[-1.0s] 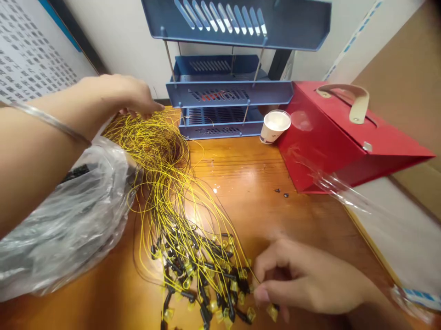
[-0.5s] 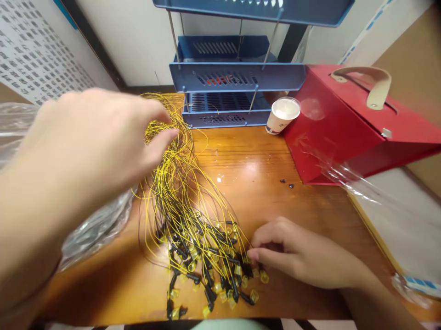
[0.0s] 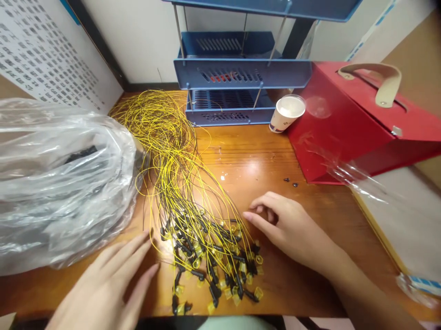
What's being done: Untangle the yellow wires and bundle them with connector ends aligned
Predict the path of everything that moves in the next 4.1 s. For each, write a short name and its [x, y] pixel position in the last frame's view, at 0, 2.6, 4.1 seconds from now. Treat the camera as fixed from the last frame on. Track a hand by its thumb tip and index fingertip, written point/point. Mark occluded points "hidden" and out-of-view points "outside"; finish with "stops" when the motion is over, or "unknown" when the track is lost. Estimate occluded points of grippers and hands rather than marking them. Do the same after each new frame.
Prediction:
bundle of yellow wires with black connectors: [181, 188] [198, 172] [205, 167]
right hand: [246, 214]/[255, 220] [179, 162]/[196, 195] [218, 184]/[218, 184]

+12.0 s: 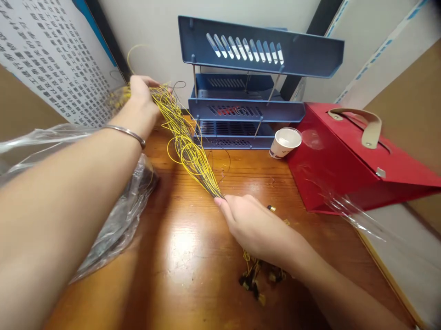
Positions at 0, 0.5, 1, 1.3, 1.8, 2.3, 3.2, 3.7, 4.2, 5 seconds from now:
bundle of yellow wires with black connectors: [205, 179] [192, 185] [198, 183] [205, 180] [207, 178] [207, 179] [206, 184] [206, 184] [205, 186] [203, 191]
right hand: [219, 200]/[228, 223] [205, 203]/[211, 224] [207, 196]/[213, 212] [216, 190]/[221, 207] [218, 187]/[222, 204] [218, 190]/[222, 205] [217, 194]/[222, 208] [219, 195]/[225, 212] [216, 197]/[222, 214] [216, 199]/[220, 213]

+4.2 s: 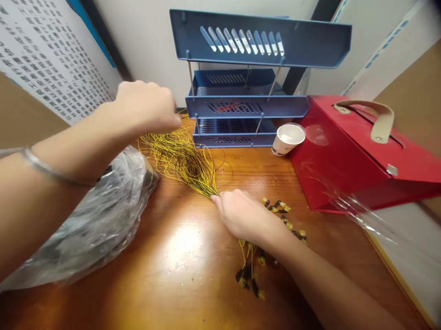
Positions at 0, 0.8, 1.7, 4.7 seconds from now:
left hand: [187, 118]/[172, 121] [211, 184]/[194, 186] [153, 150]/[163, 135] [204, 193]/[204, 193]

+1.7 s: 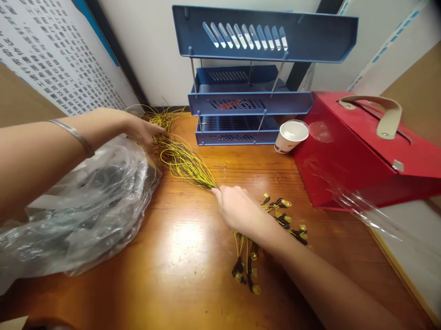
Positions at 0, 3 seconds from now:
left hand: [156, 147]/[166, 133] [206, 190]/[206, 190]

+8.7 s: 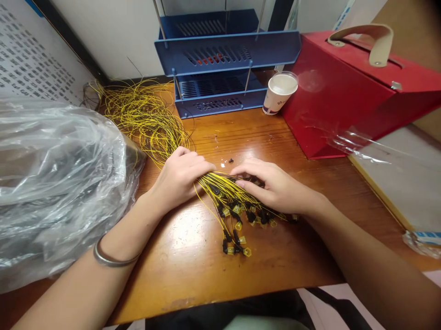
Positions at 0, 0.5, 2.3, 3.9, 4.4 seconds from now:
right hand: [239, 183]/[229, 179] [247, 179]/[241, 176] [82, 132]/[84, 137] [237, 207]/[235, 205] unknown

